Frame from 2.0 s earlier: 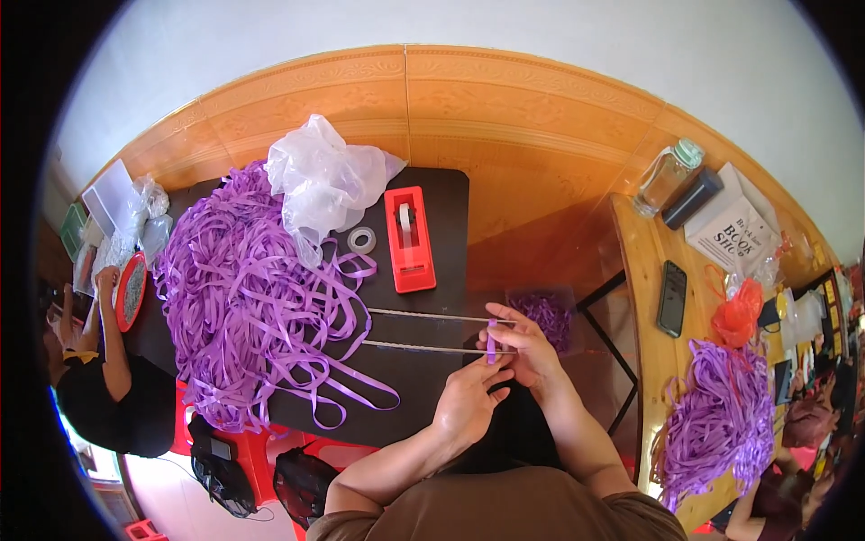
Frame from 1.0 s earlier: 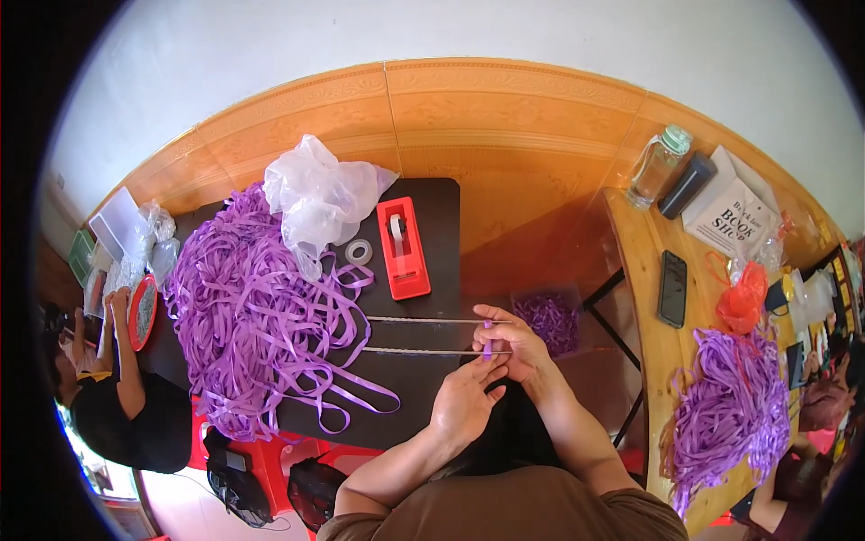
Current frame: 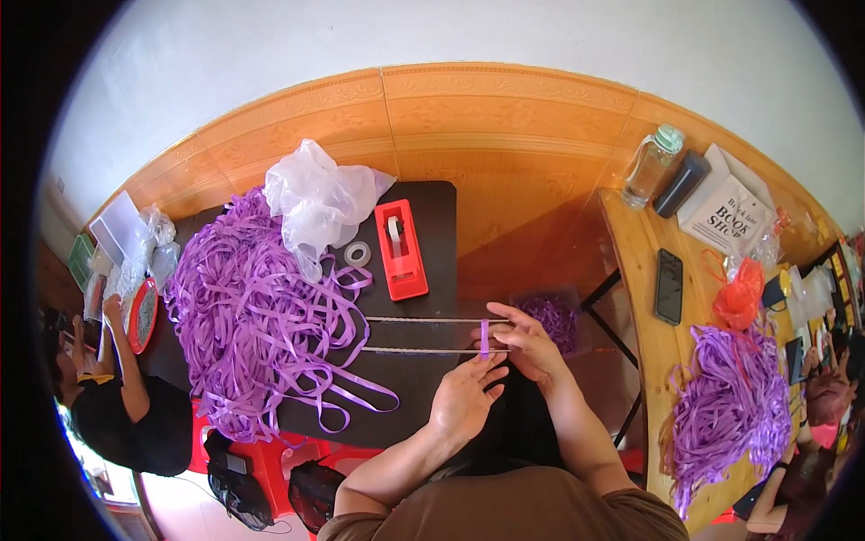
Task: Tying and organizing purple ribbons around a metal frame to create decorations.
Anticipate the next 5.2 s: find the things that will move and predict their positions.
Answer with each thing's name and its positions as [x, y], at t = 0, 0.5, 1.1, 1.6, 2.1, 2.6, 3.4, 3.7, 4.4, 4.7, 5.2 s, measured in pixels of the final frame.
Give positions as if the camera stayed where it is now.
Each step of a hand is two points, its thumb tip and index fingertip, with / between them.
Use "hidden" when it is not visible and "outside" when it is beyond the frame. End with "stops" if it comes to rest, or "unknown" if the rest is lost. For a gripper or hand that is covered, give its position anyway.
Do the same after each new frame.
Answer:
small wound purple ribbon bundle: [484, 339] [482, 336] [483, 336] [484, 339] [524, 344] hidden hidden hidden hidden hidden hidden
long purple ribbon loop: hidden hidden hidden hidden hidden hidden [375, 328] [489, 366] [463, 385] [413, 378] [334, 354]
left hand: [480, 360]/[495, 355] [474, 361]/[492, 352] [479, 361]/[493, 353] [479, 360]/[493, 354] [508, 377]/[519, 363] [436, 405]/[426, 384] [378, 339]/[386, 342] [473, 362]/[484, 377] [413, 365]/[414, 376] [339, 362]/[340, 360] [254, 281]/[258, 277]
right hand: [499, 330]/[489, 307] [477, 326]/[475, 315] [482, 325]/[485, 302] [485, 322]/[482, 316] [530, 321]/[527, 313] [578, 309]/[581, 299] [486, 378]/[481, 355] [500, 388]/[489, 345] [571, 374]/[564, 364] [503, 397]/[495, 372] [391, 406]/[375, 390]

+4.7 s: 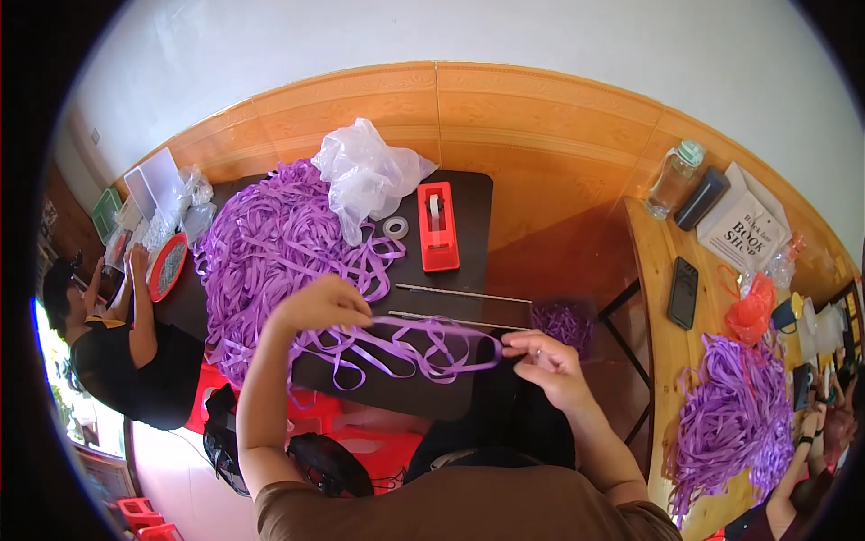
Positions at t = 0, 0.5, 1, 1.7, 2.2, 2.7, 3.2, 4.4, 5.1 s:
long purple ribbon loop: [435, 344] [363, 310] [423, 322] [538, 352] [534, 377] [532, 382] [536, 352] [510, 338] [500, 368]
left hand: [365, 321]/[366, 321] [298, 232]/[301, 230] [222, 191]/[222, 185] [531, 387]/[536, 370] [531, 387]/[532, 382] [528, 393]/[532, 384] [532, 366]/[536, 361] [514, 375]/[515, 371] [490, 420]/[493, 419]
right hand: [519, 372]/[514, 345] [409, 370]/[396, 351] [450, 345]/[449, 340] [555, 345]/[556, 330] [578, 376]/[584, 356] [550, 374]/[549, 361] [552, 332]/[549, 325] [502, 348]/[500, 345] [499, 408]/[500, 409]

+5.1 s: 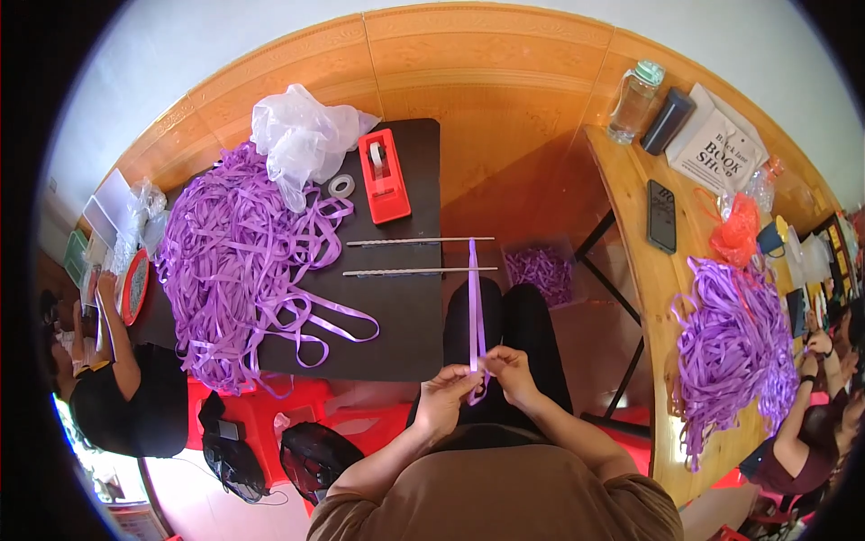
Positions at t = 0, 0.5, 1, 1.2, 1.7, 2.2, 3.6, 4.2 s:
long purple ribbon loop: [476, 318] [472, 310] [473, 314] [473, 312] [472, 323] [472, 327] [475, 316] [477, 208]
left hand: [473, 376]/[476, 374] [459, 381]/[458, 380] [453, 364]/[452, 359] [448, 361]/[447, 345] [467, 385]/[467, 373] [475, 364]/[473, 354] [468, 374]/[485, 371] [487, 289]/[489, 278]
right hand: [483, 362]/[484, 363] [486, 338]/[490, 342] [475, 373]/[480, 373] [475, 382]/[480, 380] [466, 408]/[475, 407] [467, 417]/[471, 413] [474, 337]/[473, 323] [472, 186]/[473, 188]

